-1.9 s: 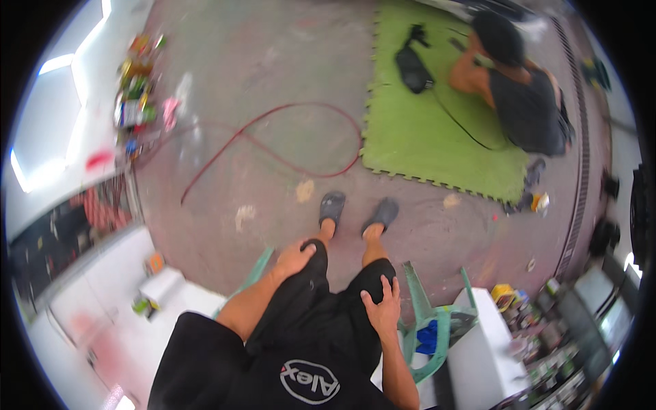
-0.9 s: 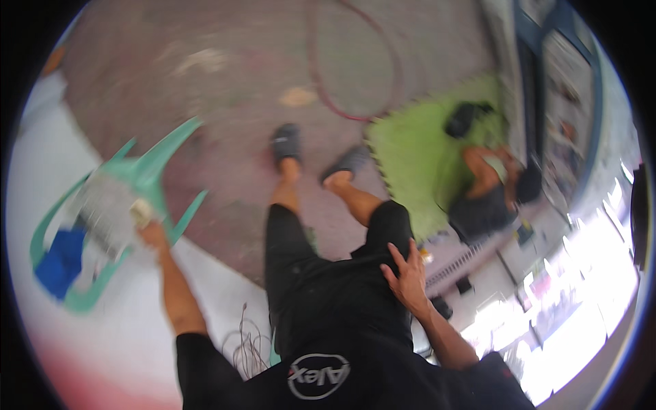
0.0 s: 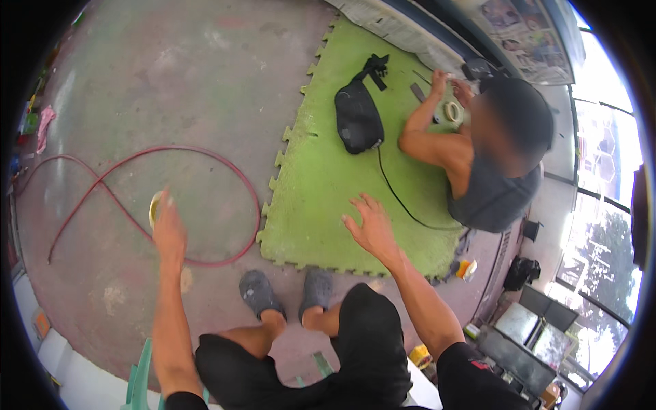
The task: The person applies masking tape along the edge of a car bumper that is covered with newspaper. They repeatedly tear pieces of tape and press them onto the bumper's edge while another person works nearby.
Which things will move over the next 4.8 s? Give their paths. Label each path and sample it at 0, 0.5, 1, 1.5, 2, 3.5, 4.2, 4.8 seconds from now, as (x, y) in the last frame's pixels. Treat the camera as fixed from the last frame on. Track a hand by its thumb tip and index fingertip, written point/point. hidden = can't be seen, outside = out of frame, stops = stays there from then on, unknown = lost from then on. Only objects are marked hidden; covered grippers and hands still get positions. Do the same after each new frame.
roll of cream masking tape: (158, 209) (217, 84) (218, 88) (213, 98) (201, 96) stops
left hand: (173, 208)/(166, 188) (237, 91)/(237, 76) (237, 100)/(237, 85) (231, 108)/(231, 93) (226, 89)/(226, 72) outside outside outside
right hand: (347, 219)/(354, 201) (335, 123)/(349, 95) (356, 120)/(373, 97) (333, 37)/(332, 43) (337, 30)/(332, 38) stops

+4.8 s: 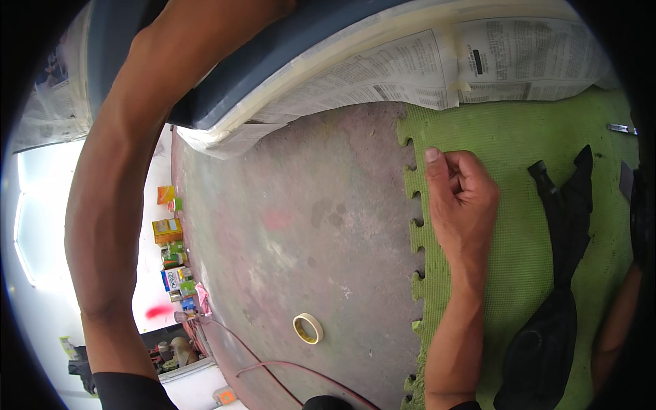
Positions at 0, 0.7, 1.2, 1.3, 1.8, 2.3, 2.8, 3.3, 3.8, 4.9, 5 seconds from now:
left hand: outside outside/(257, 6) outside outside outside outside outside outside unknown

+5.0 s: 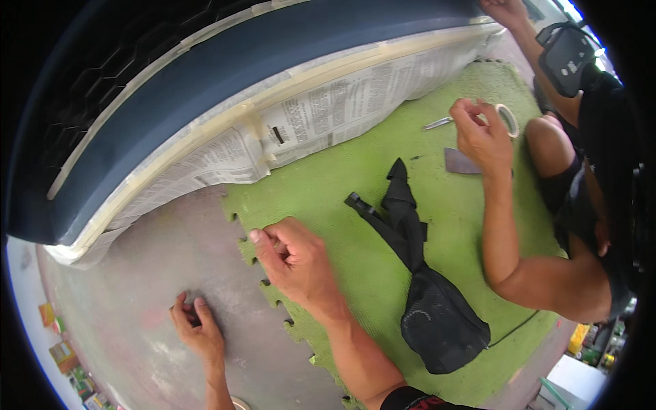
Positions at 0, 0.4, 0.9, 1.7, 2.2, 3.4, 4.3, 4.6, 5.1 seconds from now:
crumpled scrap of masking tape: (220, 26) (220, 26) (220, 26) (220, 26) (220, 26) (222, 40) (207, 52) (202, 56) (229, 32)
left hand: (197, 302)/(183, 295) (197, 301)/(186, 294) (204, 293)/(189, 290) (215, 292)/(197, 287) stops
right hand: (255, 236)/(261, 238) (255, 239)/(262, 239) (282, 202)/(288, 198) (220, 47)/(224, 34) (217, 47)/(217, 39) (214, 50)/(222, 41) (210, 51)/(216, 41) (204, 61)/(204, 53) (234, 31)/(231, 30)

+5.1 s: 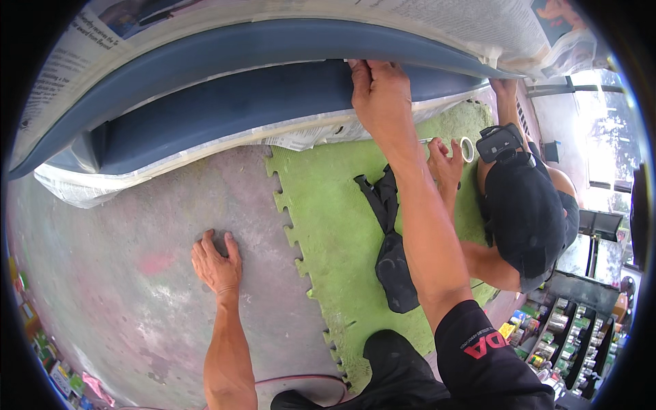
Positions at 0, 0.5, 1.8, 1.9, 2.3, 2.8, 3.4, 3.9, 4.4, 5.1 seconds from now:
crumpled scrap of masking tape: (351, 61) (308, 65) (305, 219) (306, 219) (310, 217) (311, 216) (310, 216) (265, 278) stops
left hand: (227, 235)/(210, 231) (228, 236)/(210, 231) (362, 76)/(349, 68) (360, 57)/(354, 54) (364, 48)/(358, 44) (341, 56)/(327, 44) (265, 347)/(255, 342) (271, 141)/(266, 124) (317, 54)/(298, 49) (341, 68)/(322, 61)
right hand: (352, 61)/(347, 57) (316, 71)/(308, 67) (318, 211)/(313, 212) (318, 210)/(313, 212) (321, 211)/(314, 213) (322, 212)/(315, 212) (313, 220)/(312, 208) (295, 233)/(294, 234) stops

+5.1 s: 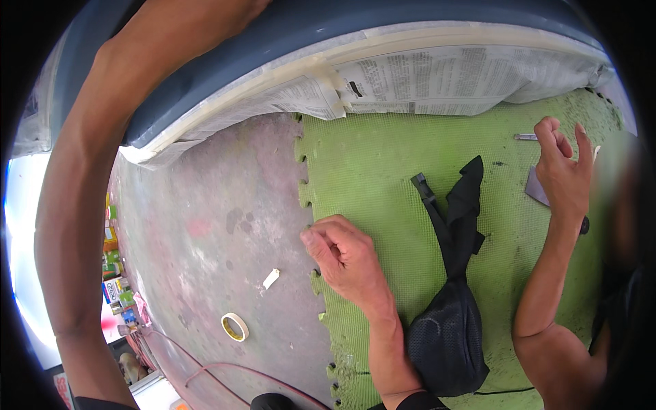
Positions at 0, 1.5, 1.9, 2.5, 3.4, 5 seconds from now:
roll of cream masking tape: (235, 327) (235, 327) (235, 327) (254, 304) (291, 251) (278, 242)
right hand: (305, 237)/(309, 236) (311, 232)/(316, 233) (325, 223)/(331, 228) (299, 262)/(289, 250) (309, 254)/(301, 232) (305, 261)/(303, 250)

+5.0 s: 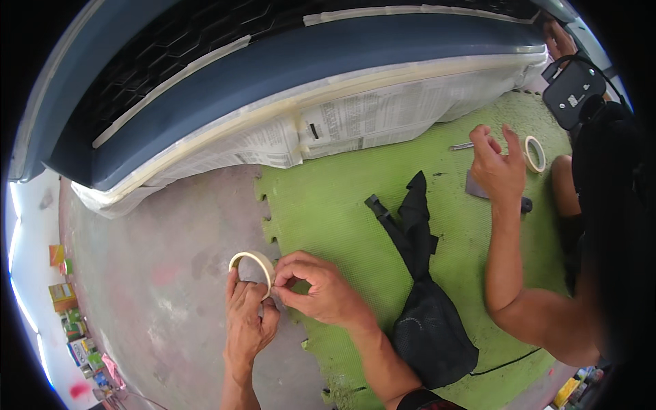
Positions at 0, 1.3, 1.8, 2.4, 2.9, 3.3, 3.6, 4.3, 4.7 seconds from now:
roll of cream masking tape: (251, 275) (239, 281) (223, 320) (217, 312) (203, 318) (203, 318) (203, 318) hidden hidden
fresh strip of masking tape: hidden (282, 270) (314, 221) (346, 242) (376, 175) (302, 117) (286, 69) (286, 18) (286, 29)
left hand: (264, 300)/(267, 292) (262, 286)/(260, 278) (252, 326)/(248, 313) (259, 317)/(239, 308) (260, 318)/(224, 304) (254, 130)/(268, 135) (242, 86)/(253, 90) (242, 21)/(234, 34) (256, 37)/(241, 51)
right hand: (278, 289)/(275, 279) (303, 253)/(306, 248) (334, 228)/(342, 224) (356, 240)/(371, 219) (410, 180)/(410, 167) (329, 108)/(330, 99) (312, 52)/(320, 48) (324, 12)/(327, 11) (325, 15)/(328, 13)

